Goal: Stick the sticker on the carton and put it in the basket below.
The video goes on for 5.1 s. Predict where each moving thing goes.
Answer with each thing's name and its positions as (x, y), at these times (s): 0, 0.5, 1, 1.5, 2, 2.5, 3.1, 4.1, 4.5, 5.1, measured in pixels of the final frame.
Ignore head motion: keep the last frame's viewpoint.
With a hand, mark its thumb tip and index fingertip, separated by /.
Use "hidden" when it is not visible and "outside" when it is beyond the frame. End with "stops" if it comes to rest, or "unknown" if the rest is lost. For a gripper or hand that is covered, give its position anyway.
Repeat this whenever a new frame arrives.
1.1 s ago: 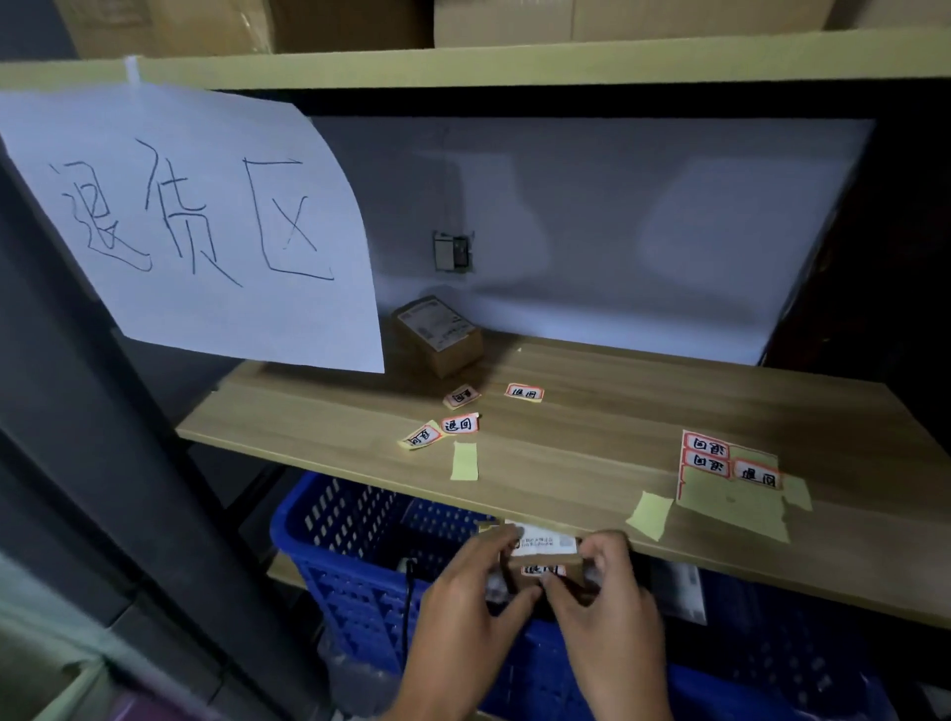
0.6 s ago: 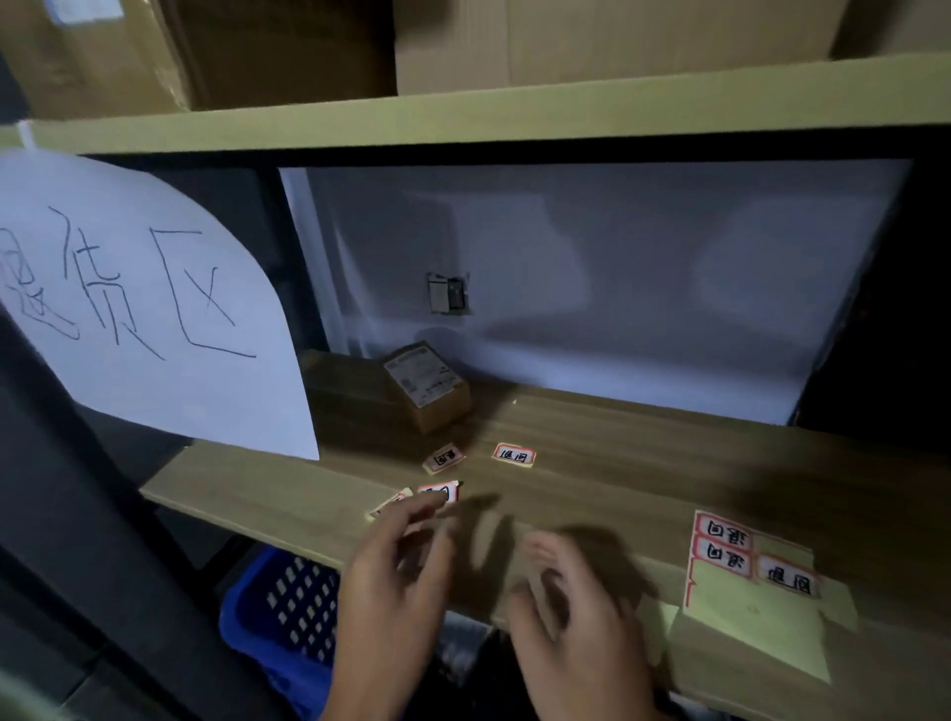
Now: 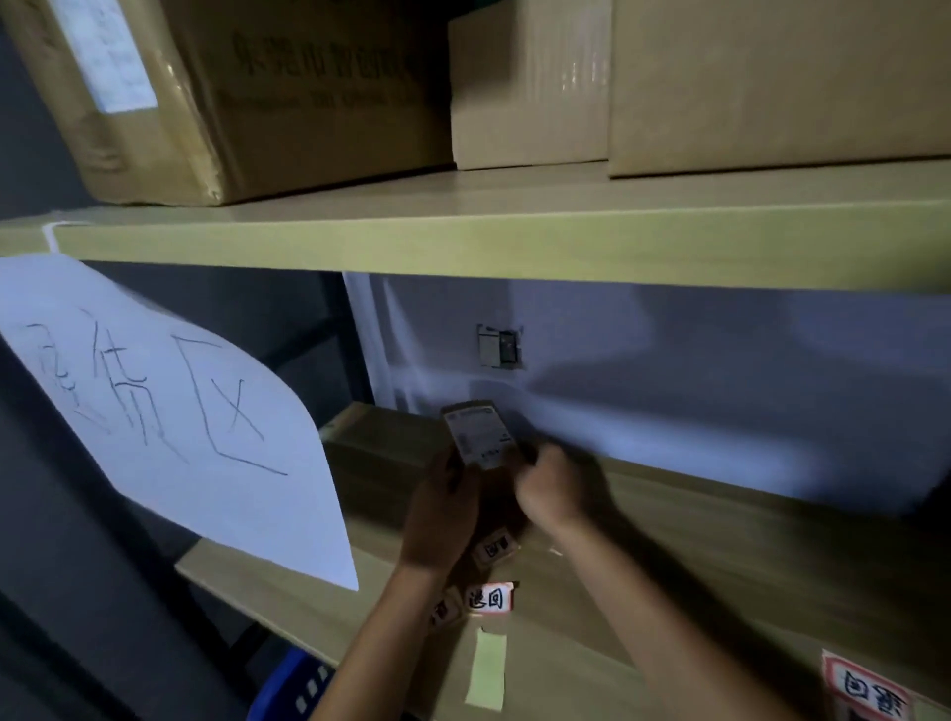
small brown carton with shipping label: (481, 439) (685, 475) (750, 597) (740, 590) (740, 590) (740, 590) (740, 590) (740, 586) outside outside
red-bordered return sticker: outside outside outside outside outside outside (760, 674) (749, 644) outside outside
left hand: (471, 462)/(479, 450) (663, 510)/(687, 484) (720, 633)/(707, 589) outside outside outside (744, 677)/(745, 677) (708, 662)/(687, 573) outside outside
right hand: (503, 450)/(509, 456) (735, 507)/(714, 490) (879, 660)/(863, 626) outside outside outside (775, 688)/(788, 698) (803, 693)/(810, 597) outside outside

